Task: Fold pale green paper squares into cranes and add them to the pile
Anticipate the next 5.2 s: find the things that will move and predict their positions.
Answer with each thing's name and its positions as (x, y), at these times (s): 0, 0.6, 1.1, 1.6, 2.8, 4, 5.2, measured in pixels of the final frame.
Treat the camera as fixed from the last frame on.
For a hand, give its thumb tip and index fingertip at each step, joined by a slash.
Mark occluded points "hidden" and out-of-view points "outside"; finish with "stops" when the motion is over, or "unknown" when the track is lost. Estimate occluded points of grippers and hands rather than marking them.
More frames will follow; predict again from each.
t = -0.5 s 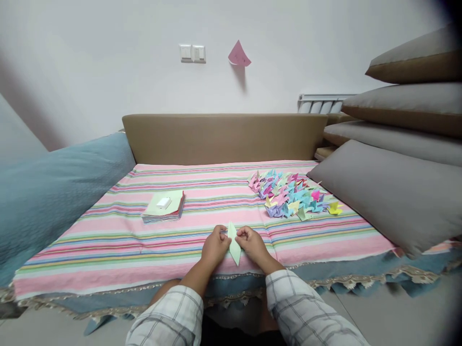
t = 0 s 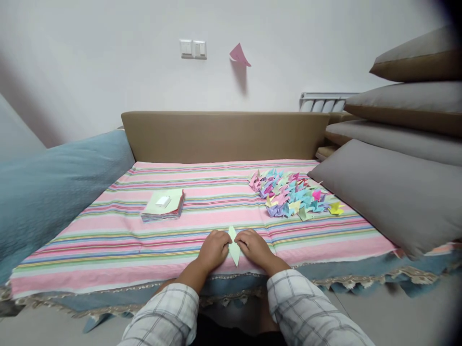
pale green folded paper: (234, 244) (233, 236) (232, 233) (231, 234) (231, 234) (232, 234) (239, 249)
left hand: (227, 245)/(232, 244) (233, 245)/(232, 244) (230, 239)/(227, 248) (229, 241)/(228, 241) (230, 242)/(231, 234) (230, 241)/(229, 232) (244, 258)/(238, 245)
right hand: (240, 242)/(235, 244) (238, 245)/(236, 243) (237, 240)/(237, 241) (237, 239)/(238, 240) (237, 239)/(232, 234) (237, 239)/(234, 233) (247, 255)/(247, 258)

